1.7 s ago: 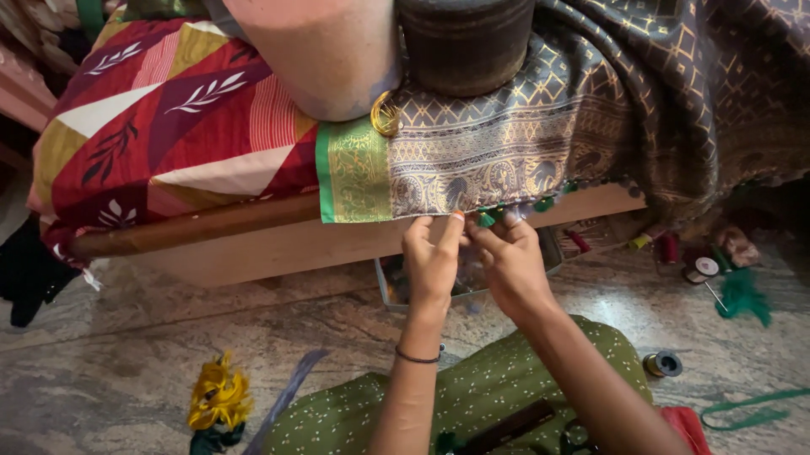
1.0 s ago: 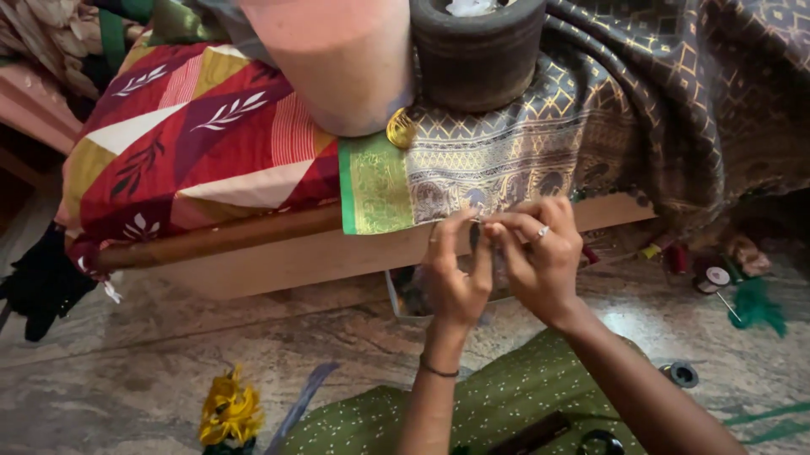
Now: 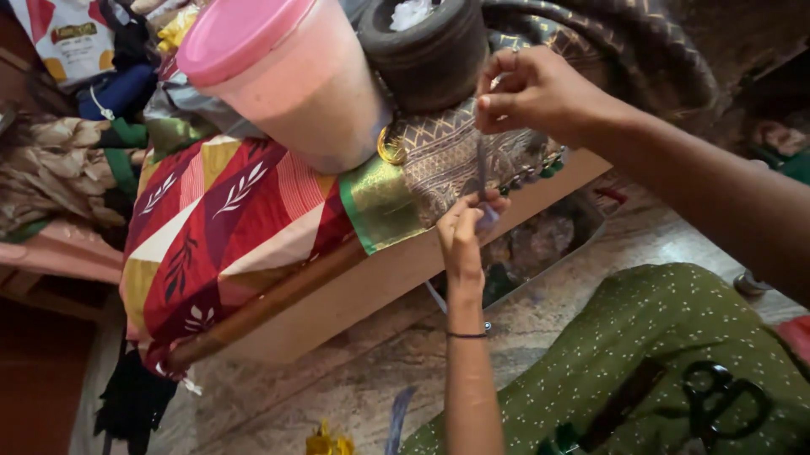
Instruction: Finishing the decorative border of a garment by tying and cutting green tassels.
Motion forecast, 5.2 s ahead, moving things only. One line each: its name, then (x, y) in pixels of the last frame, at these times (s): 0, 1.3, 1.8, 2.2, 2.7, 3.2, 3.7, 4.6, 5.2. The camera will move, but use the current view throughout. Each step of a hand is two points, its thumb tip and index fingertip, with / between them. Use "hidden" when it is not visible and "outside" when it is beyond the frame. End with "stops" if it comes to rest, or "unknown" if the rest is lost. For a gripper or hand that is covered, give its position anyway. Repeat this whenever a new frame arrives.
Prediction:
dark brown comb: (623, 402) (623, 402) (623, 402) (610, 422) (552, 222) (561, 221) (561, 216) (639, 417) (639, 417)
lavender tassel thread bundle: (485, 202) (496, 236) (526, 232) (521, 223) (515, 213) (508, 218) (516, 220) (504, 231) hidden
left hand: (474, 210)/(493, 196) (505, 228)/(487, 217) (510, 208)/(519, 213) unknown
right hand: (482, 102)/(483, 107) (506, 209)/(500, 220) (566, 249)/(573, 223) (638, 420)/(612, 400) (585, 217)/(560, 198) (582, 229)/(566, 218) (564, 215)/(550, 225) (500, 207)/(508, 228) (512, 230)/(498, 232)

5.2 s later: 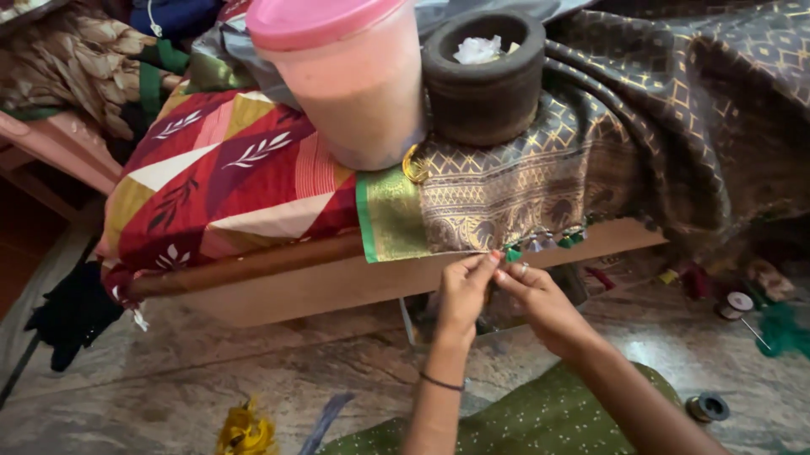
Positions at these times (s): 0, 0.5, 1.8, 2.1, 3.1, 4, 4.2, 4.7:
left hand: (497, 258)/(508, 259) (498, 261)/(497, 260) (481, 251)/(482, 248) (483, 254)/(481, 250) (484, 254)/(481, 251) (484, 255)/(482, 251) (486, 253)/(485, 250) (488, 250)/(489, 246)
right hand: (499, 274)/(486, 272) (449, 181)/(447, 171) unknown

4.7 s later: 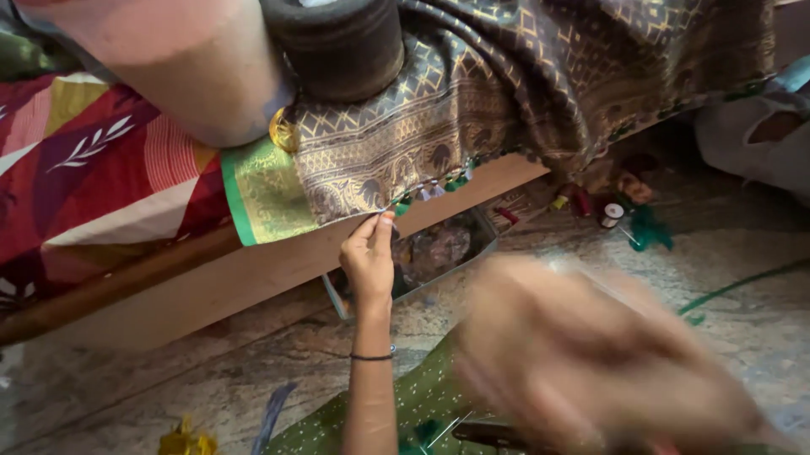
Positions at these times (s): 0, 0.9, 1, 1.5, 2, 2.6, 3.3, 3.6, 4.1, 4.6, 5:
lavender tassel thread bundle: (395, 230) hidden hidden hidden (380, 241) (379, 238) (377, 236) (382, 246) (382, 247) (381, 238) (380, 230)
left hand: (385, 216)/(387, 211) (386, 226)/(397, 227) (387, 227)/(394, 227) (380, 232)/(379, 230) (375, 237)/(382, 233) (367, 237)/(363, 231) (376, 236)/(381, 234) (372, 241)/(385, 237) (377, 245)/(388, 241) (375, 234)/(373, 229) (382, 234)/(389, 234)

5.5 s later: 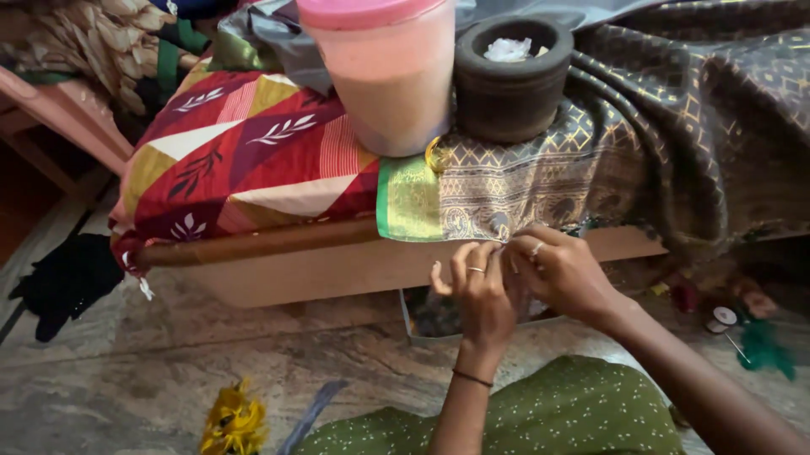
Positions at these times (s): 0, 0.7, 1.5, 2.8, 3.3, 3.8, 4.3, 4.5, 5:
left hand: (510, 257)/(501, 253) (504, 258)/(498, 265) (502, 260)/(501, 246) (506, 254)/(501, 253) (487, 249)/(482, 254) (498, 262)/(495, 256) (485, 260)/(479, 255) (485, 262)/(480, 259) (469, 262)/(467, 263)
right hand: (512, 254)/(508, 244) (514, 240)/(511, 239) (513, 247)/(506, 248) (511, 264)/(513, 252) (513, 260)/(514, 260) (512, 258)/(511, 246) (498, 256)/(494, 249) (508, 260)/(506, 250) (512, 262)/(514, 261)

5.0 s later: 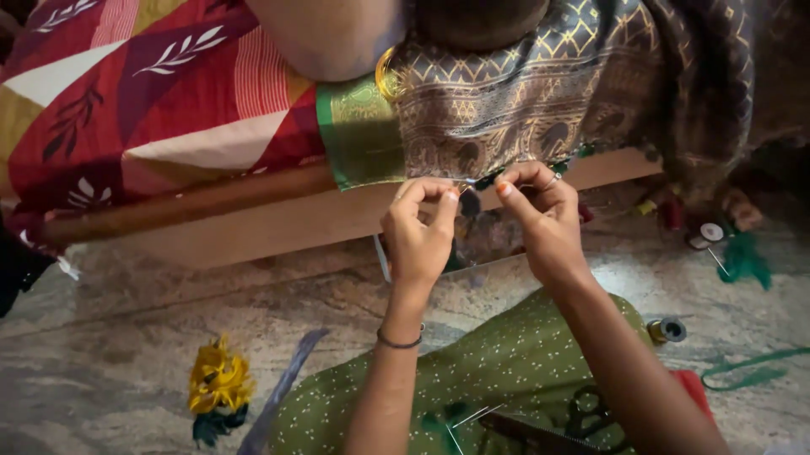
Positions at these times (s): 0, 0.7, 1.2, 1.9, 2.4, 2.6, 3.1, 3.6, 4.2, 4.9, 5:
black-handled scissors: (585, 425) (585, 425) (585, 425) (585, 425) (585, 425) (585, 425) outside outside (703, 348) (585, 267) (586, 267)
lavender tassel thread bundle: (470, 201) (470, 201) (470, 201) (470, 201) (508, 208) (506, 212) (488, 191) stops
thin gold thread strand: (473, 186) (480, 194) (479, 194) (478, 188) (495, 187) (489, 186) (478, 185) (468, 183) (457, 186) hidden hidden
left hand: (451, 191)/(449, 192) (466, 196)/(465, 193) (470, 194)/(469, 190) (461, 181)/(467, 187) (480, 183)/(488, 212) (469, 183)/(480, 207) (484, 183)/(463, 190) (462, 193)/(464, 190) (447, 195)/(453, 203) stops
right hand: (501, 187)/(503, 185) (493, 196)/(491, 194) (488, 201)/(488, 191) (512, 177)/(512, 174) (513, 181)/(511, 177) (512, 185)/(512, 184) (599, 435)/(600, 430) outside/(605, 449) (728, 375)/(711, 364) (603, 315)/(631, 317) (600, 316)/(631, 320)

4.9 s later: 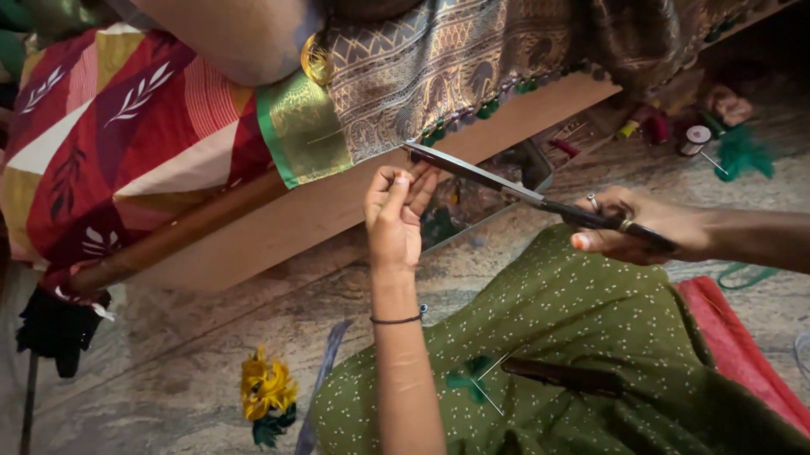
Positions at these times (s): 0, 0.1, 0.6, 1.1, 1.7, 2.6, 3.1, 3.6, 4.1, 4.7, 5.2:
black-handled scissors: (542, 202) (542, 202) (559, 209) (565, 158) (548, 130) (524, 135) (539, 136) (651, 389) (699, 388) (699, 388) hidden
lavender tassel thread bundle: (415, 157) (415, 157) (415, 157) (426, 171) (414, 167) (415, 171) (426, 167) (434, 187) (468, 219) (558, 359) (558, 359)
left hand: (402, 174)/(407, 178) (403, 175)/(407, 178) (396, 161)/(393, 155) (405, 153)/(418, 161) (417, 169)/(431, 164) (418, 168)/(434, 166) (423, 166)/(437, 165) (408, 177)/(418, 172) (445, 213)/(455, 207) (444, 198)/(440, 204) (417, 171)/(415, 164)
right hand: (572, 244)/(602, 239) (569, 245)/(602, 241) (587, 244)/(614, 240) (599, 202)/(616, 181) (592, 176)/(587, 134) (573, 173)/(599, 139) (592, 169)/(586, 139) (688, 415)/(681, 389) (487, 265)/(495, 256) (558, 247)/(554, 234) (452, 135)/(441, 135)

